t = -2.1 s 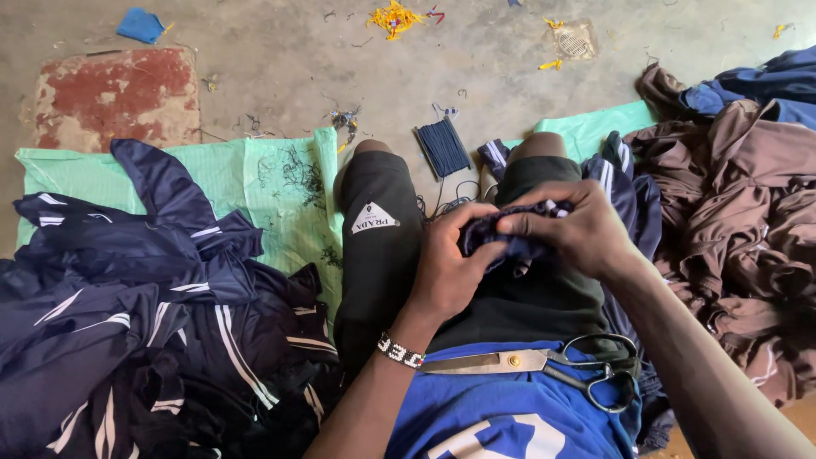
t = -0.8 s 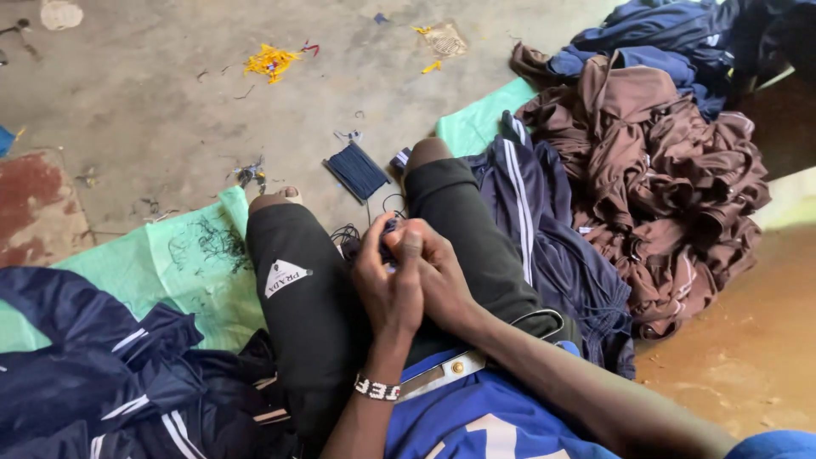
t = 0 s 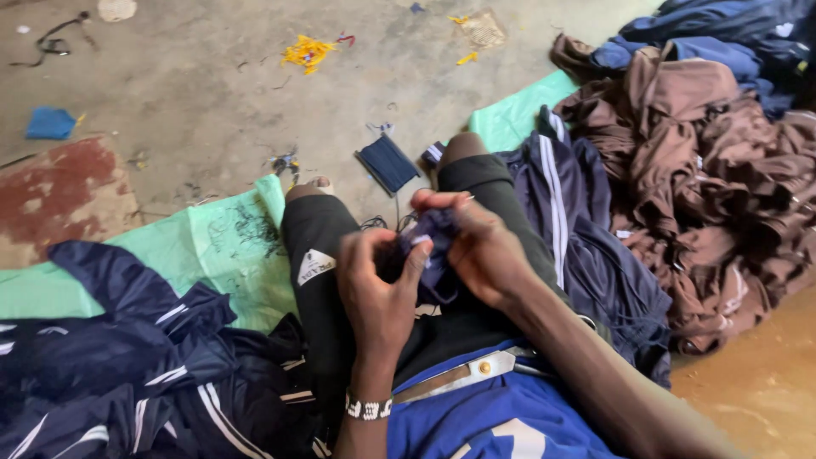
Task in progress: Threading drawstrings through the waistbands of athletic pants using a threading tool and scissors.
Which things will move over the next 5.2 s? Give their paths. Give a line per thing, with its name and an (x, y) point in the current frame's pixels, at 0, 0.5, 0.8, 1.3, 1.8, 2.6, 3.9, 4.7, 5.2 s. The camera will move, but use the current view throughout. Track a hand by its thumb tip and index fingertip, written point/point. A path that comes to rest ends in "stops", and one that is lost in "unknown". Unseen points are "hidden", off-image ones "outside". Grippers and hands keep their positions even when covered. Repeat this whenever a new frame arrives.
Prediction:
navy pants with white stripes: (431, 255) (420, 232) (403, 254) (394, 264) (367, 252) (425, 268) (412, 286) (358, 252) (356, 231)
thin metal threading tool: hidden (473, 151) (463, 167) (451, 187) (464, 180) (494, 164) hidden hidden hidden
dark blue drawstring cord: (389, 219) hidden hidden hidden hidden (386, 240) hidden hidden (226, 253)
left hand: (430, 244)/(393, 239) (404, 290)/(386, 252) (424, 263)/(426, 272) (424, 290)/(409, 317) (408, 266)/(408, 251) (349, 243)/(363, 247) (178, 271)/(158, 287) (231, 228)/(224, 250) (139, 239)/(127, 277)
right hand: (459, 189)/(428, 195) (489, 133)/(484, 146) (440, 187)/(437, 199) (461, 156)/(466, 150) (450, 190)/(429, 213) (479, 219)/(506, 200) unknown

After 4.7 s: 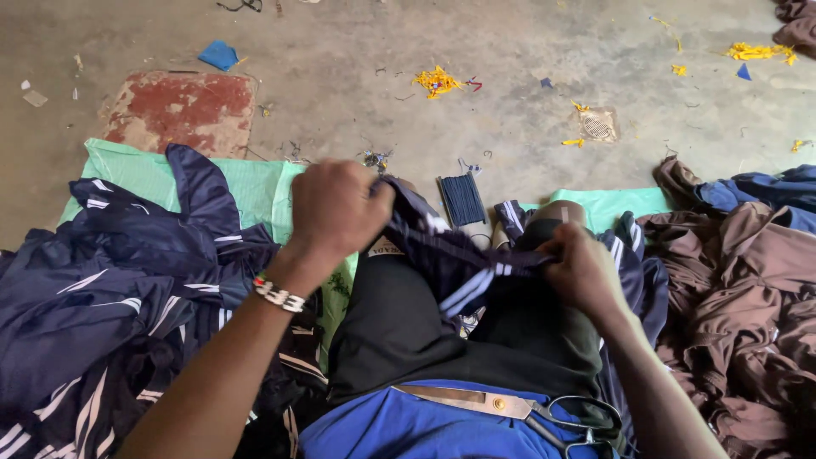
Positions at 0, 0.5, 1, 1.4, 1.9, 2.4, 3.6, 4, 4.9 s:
navy pants with white stripes: (459, 261) (477, 241) (551, 238) (537, 268) (523, 248) (518, 264) (504, 235) (520, 239) (482, 216)
thin metal threading tool: hidden hidden hidden hidden (536, 258) (568, 291) hidden (620, 160) (608, 206)
dark blue drawstring cord: hidden (367, 209) hidden hidden hidden (495, 342) (438, 239) (395, 232) hidden
left hand: (382, 192)/(365, 206) (310, 169)/(288, 193) (404, 157)/(434, 148) (453, 213)/(482, 215) (446, 248)/(462, 253) (390, 230)/(406, 239) (430, 245)/(435, 252) (322, 245)/(336, 253) (340, 143)/(336, 157)
right hand: (557, 264)/(553, 243) (645, 259)/(676, 259) unknown

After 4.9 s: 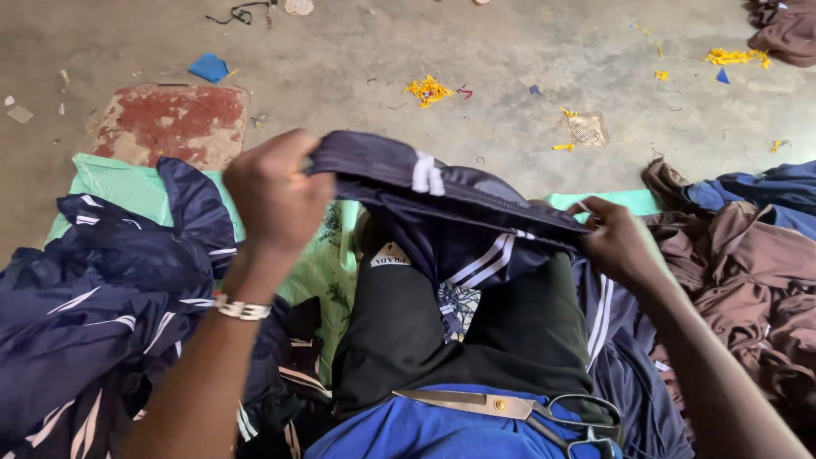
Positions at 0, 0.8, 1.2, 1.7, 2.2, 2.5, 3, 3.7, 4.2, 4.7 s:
navy pants with white stripes: (459, 223) (537, 311) (490, 264) (479, 274) (479, 274) (479, 274) (462, 268) (723, 170) (635, 327) (635, 327)
large tailor scissors: (506, 407) (506, 407) (506, 407) (521, 393) (407, 377) (401, 389) (446, 435) stops
thin metal threading tool: (585, 208) hidden hidden hidden (453, 349) (440, 359) (501, 210) (615, 356) (692, 453) (523, 273)
dark blue drawstring cord: hidden hidden (414, 301) (379, 289) (336, 354) (355, 407) (367, 377) (459, 297) (500, 289) (485, 273)
left hand: (314, 156)/(311, 170) (418, 223)/(402, 238) (427, 195)/(438, 219) (353, 337)/(364, 346) (297, 395)/(307, 427) (291, 382)/(305, 392) (329, 324)/(344, 330) (457, 381)/(461, 377) (502, 316)/(501, 309) (492, 296)/(496, 290)
right hand: (588, 234)/(564, 220) (704, 286)/(755, 265) (552, 437)/(539, 368) (611, 446)/(571, 404) (470, 390)/(479, 388) outside/(456, 394) (488, 269)/(504, 217) outside (696, 455)/outside (514, 300)/(493, 316)

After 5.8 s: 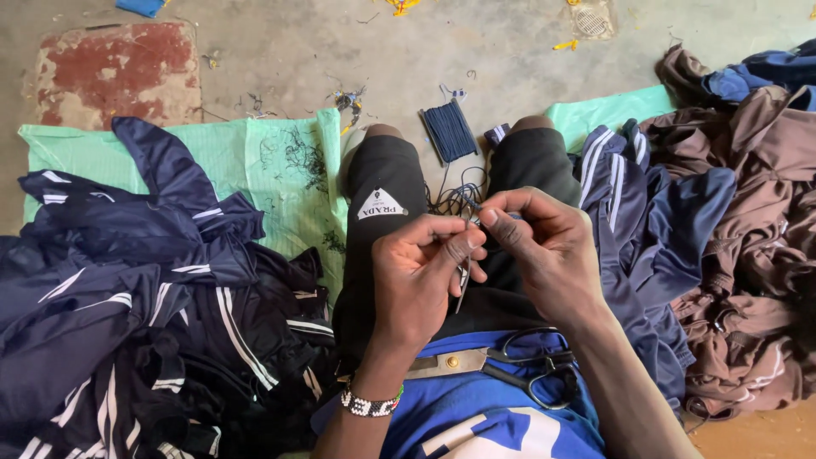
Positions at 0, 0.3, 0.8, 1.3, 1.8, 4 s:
thin metal threading tool: (464, 270) (465, 280) (463, 287) (457, 235) (450, 236) (544, 178)
dark blue drawstring cord: (464, 214) (466, 219) (462, 223) (454, 225) (448, 224) (352, 290)
left hand: (478, 234)/(472, 234) (484, 241)/(475, 241) (486, 244)/(476, 243) (477, 245)/(471, 250) (466, 240)/(449, 216) (277, 341)/(253, 349)
right hand: (479, 215)/(474, 218) (486, 218)/(486, 216) (480, 233)/(480, 237) (471, 238)/(468, 234) (465, 241)/(456, 241) (565, 189)/(561, 202)

